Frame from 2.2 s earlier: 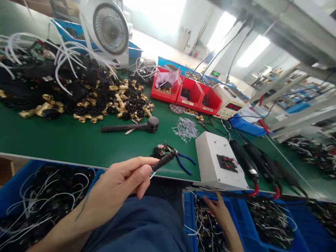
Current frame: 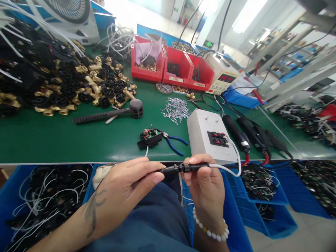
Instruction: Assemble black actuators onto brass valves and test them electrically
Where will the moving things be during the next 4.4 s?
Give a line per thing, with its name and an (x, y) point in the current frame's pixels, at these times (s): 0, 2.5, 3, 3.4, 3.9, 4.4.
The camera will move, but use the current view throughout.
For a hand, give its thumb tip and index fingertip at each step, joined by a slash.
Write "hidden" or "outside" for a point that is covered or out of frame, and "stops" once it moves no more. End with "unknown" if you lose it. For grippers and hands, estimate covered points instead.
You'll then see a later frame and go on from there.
black actuator with white cable: (151, 139) (146, 146) (146, 147) (146, 141) (142, 136) (142, 137)
left hand: (163, 174)/(170, 170) (160, 166)/(147, 131) (159, 167)/(146, 130) (155, 153)/(144, 128) (151, 142)/(141, 126) (151, 143)/(142, 127)

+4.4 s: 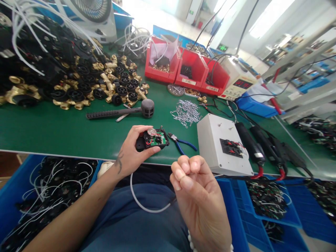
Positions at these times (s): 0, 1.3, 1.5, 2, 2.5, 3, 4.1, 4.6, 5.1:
black actuator with white cable: (153, 139) (158, 145) (155, 141) (155, 141) (155, 141) (160, 142) (148, 144) (146, 136) (146, 136)
brass valve with black collar: hidden hidden hidden hidden (156, 159) (182, 166) (176, 164) (177, 166) (184, 163)
left hand: (162, 146)/(153, 128) (158, 139)/(156, 136) (111, 109)/(110, 105) (88, 95)/(82, 93) (159, 168)/(163, 145) (157, 150)/(162, 135) (156, 144)/(155, 137) (164, 169)/(166, 172) (148, 153)/(151, 156)
right hand: (180, 177)/(194, 173) (224, 118)/(221, 124) (223, 114)/(220, 124) unknown

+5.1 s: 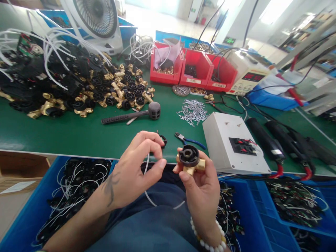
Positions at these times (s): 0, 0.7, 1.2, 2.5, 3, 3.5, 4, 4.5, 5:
black actuator with white cable: (162, 141) (160, 129) (165, 135) (181, 146) (175, 142) (165, 134) (162, 136) (165, 140) (164, 140)
brass valve with black collar: (191, 160) (170, 159) (170, 165) (187, 176) (180, 162) (169, 148) (166, 150) (168, 154) (168, 155)
small metal retaining clip: hidden hidden hidden hidden hidden (191, 124) (187, 124) (177, 137) (166, 145)
left hand: (157, 152)/(160, 154) (157, 130)/(158, 122) (163, 141)/(169, 121) (186, 184)/(178, 140) (178, 166)/(171, 138) (169, 154)/(161, 130) (167, 156)/(160, 131) (170, 158)/(164, 131) (172, 160)/(165, 132)
right hand: (179, 167)/(190, 151) (176, 161)/(168, 151) (181, 159)/(163, 156) (217, 140)/(188, 129) (196, 132)/(179, 133) (193, 123)/(192, 123) (188, 124)/(187, 126) (182, 134)/(177, 132) (173, 141)/(167, 145)

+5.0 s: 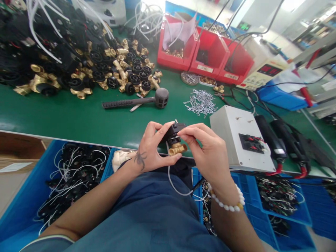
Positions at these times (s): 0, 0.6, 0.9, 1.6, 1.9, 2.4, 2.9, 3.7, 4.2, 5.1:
black actuator with white cable: (174, 132) (172, 131) (173, 129) (174, 129) (175, 130) (176, 130) (176, 130) (172, 129) (170, 130) (137, 130)
brass valve with black collar: (176, 148) (176, 147) (175, 145) (176, 145) (176, 146) (177, 146) (176, 146) (172, 146) (175, 147) (142, 152)
blue-handled cutting pliers: (196, 137) (196, 137) (196, 137) (329, 126) (210, 137) (316, 115) (308, 135) (192, 134) (191, 134) (187, 136)
small metal retaining clip: (176, 137) (174, 137) (174, 136) (175, 136) (175, 137) (176, 137) (175, 138) (172, 136) (173, 137) (139, 140)
left hand: (180, 153)/(175, 123) (179, 153)/(176, 123) (178, 151)/(174, 121) (177, 150)/(174, 121) (177, 151)/(175, 122) (177, 151)/(175, 122) (177, 151)/(176, 122) (174, 150)/(171, 121) (175, 152)/(172, 122) (142, 157)/(129, 123)
right hand: (184, 133)/(178, 137) (180, 133)/(175, 140) (188, 130)/(195, 109) (262, 125)/(275, 118) (215, 140)/(213, 133) (237, 125)/(242, 119) (239, 129)/(242, 125) (187, 134)/(194, 128) (177, 131)/(176, 137) (137, 91)/(139, 98)

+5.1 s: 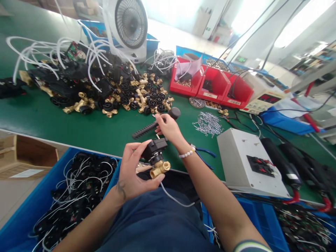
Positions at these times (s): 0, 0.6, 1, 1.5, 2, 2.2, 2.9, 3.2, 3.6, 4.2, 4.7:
black actuator with white cable: (156, 148) (173, 145) (181, 146) stops
brass valve with black collar: (160, 167) (177, 160) (185, 159) (184, 159) (185, 159) (184, 161) (185, 161) (185, 161) (185, 163) (186, 161) (182, 161)
dark grey mallet: (160, 122) (241, 135) (216, 152) (260, 142) (312, 154) (211, 155) (275, 142) (285, 138) (211, 156) (293, 140) (208, 161)
small metal retaining clip: (158, 157) (175, 151) (183, 152) (182, 151) (183, 151) (182, 152) (183, 153) (183, 153) (183, 154) (184, 153) (181, 153)
left hand: (158, 172)/(151, 142) (177, 165)/(172, 138) (186, 163)/(183, 138) (185, 163)/(183, 138) (185, 164)/(183, 138) (184, 164)/(183, 139) (185, 166)/(184, 139) stops
right hand: (154, 114)/(155, 119) (233, 129)/(224, 125) (225, 158)/(223, 170) (247, 152)/(239, 157) (294, 150)/(265, 158) (219, 157)/(226, 169) (255, 146)/(248, 161) (251, 146)/(245, 161) (222, 155)/(232, 169) (242, 147)/(242, 164) (208, 163)/(224, 178)

